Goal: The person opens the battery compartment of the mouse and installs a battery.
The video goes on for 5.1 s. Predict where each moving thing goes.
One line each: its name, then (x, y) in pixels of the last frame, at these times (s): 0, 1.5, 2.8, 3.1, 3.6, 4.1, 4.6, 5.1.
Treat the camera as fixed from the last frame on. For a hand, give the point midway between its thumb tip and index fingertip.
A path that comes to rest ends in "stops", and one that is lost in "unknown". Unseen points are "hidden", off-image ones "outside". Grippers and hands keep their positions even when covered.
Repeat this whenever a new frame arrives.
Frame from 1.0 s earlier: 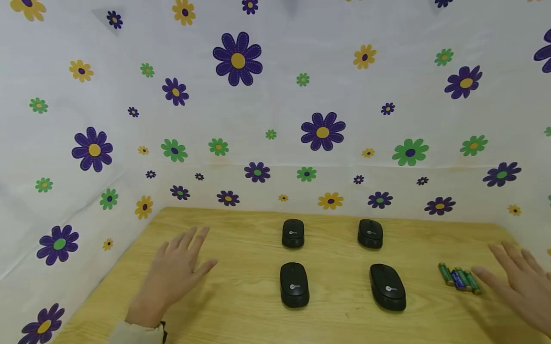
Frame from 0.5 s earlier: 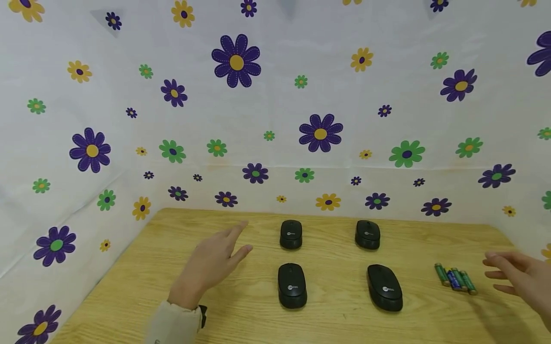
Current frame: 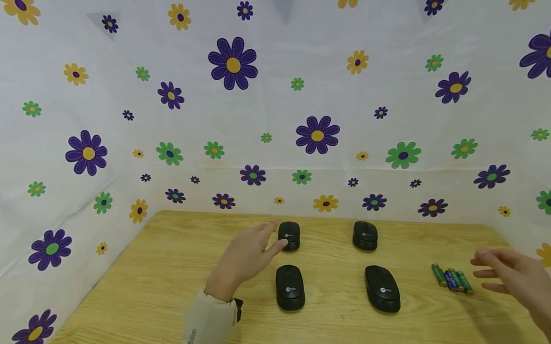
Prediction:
left hand: (285, 229) (353, 249) (362, 269) (365, 271) (372, 274) stops
right hand: (474, 248) (436, 246) (402, 264) (398, 269) (392, 274) (389, 276) (390, 274) (391, 271)

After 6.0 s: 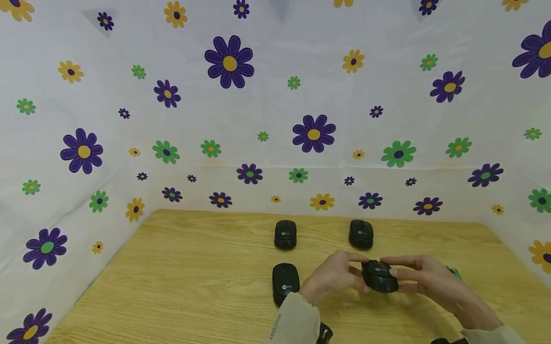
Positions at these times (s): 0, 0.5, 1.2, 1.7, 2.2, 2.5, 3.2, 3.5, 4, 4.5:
black wireless mouse: (380, 275) (376, 265) (368, 264) (354, 264) (340, 269) (332, 272) (330, 276) stops
black battery cover: hidden hidden (372, 252) (360, 248) (346, 250) (339, 252) (336, 256) stops
left hand: (368, 273) (369, 269) (361, 266) (348, 259) (334, 256) (327, 259) (325, 265) stops
right hand: (383, 262) (385, 262) (375, 263) (361, 262) (348, 253) (339, 250) (334, 253) stops

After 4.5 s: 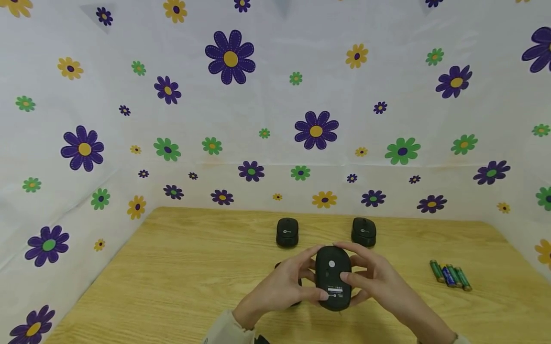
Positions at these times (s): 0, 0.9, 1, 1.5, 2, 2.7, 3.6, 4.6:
black battery cover: (340, 257) (341, 254) (341, 255) (343, 253) (340, 246) (361, 241) (373, 262) (382, 277)
right hand: (337, 254) (338, 253) (338, 254) (340, 249) (339, 243) (363, 236) (373, 257) (382, 271)

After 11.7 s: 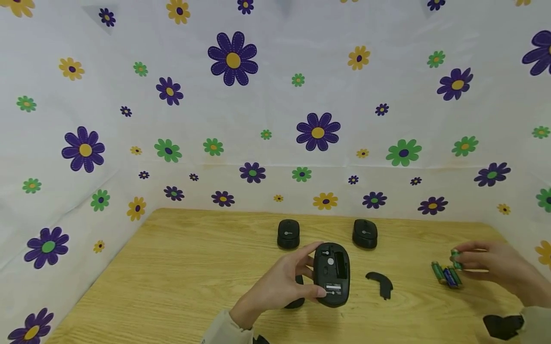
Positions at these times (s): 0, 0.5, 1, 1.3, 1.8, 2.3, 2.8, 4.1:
green AA battery: hidden (434, 253) (416, 252) (407, 251) (391, 253) (378, 254) (365, 256) (343, 260)

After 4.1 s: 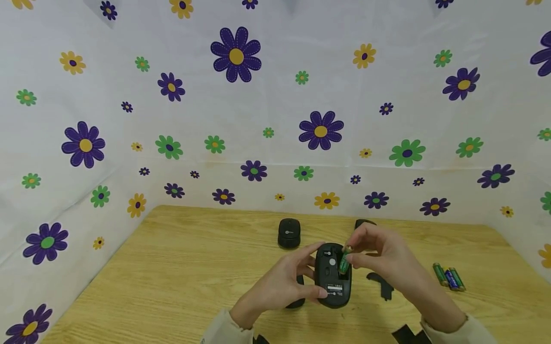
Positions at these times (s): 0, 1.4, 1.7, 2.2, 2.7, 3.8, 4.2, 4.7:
black wireless mouse: (333, 275) (334, 276) (335, 277) (335, 279) (336, 279) (352, 265) (359, 268) (363, 274)
green AA battery: (345, 261) (343, 267) (343, 268) (344, 270) (344, 270) (358, 255) (364, 259) (367, 265)
left hand: (327, 263) (331, 264) (330, 265) (330, 266) (331, 266) (343, 255) (349, 258) (352, 266)
right hand: (345, 249) (334, 253) (333, 255) (333, 254) (334, 254) (355, 249) (363, 256) (366, 264)

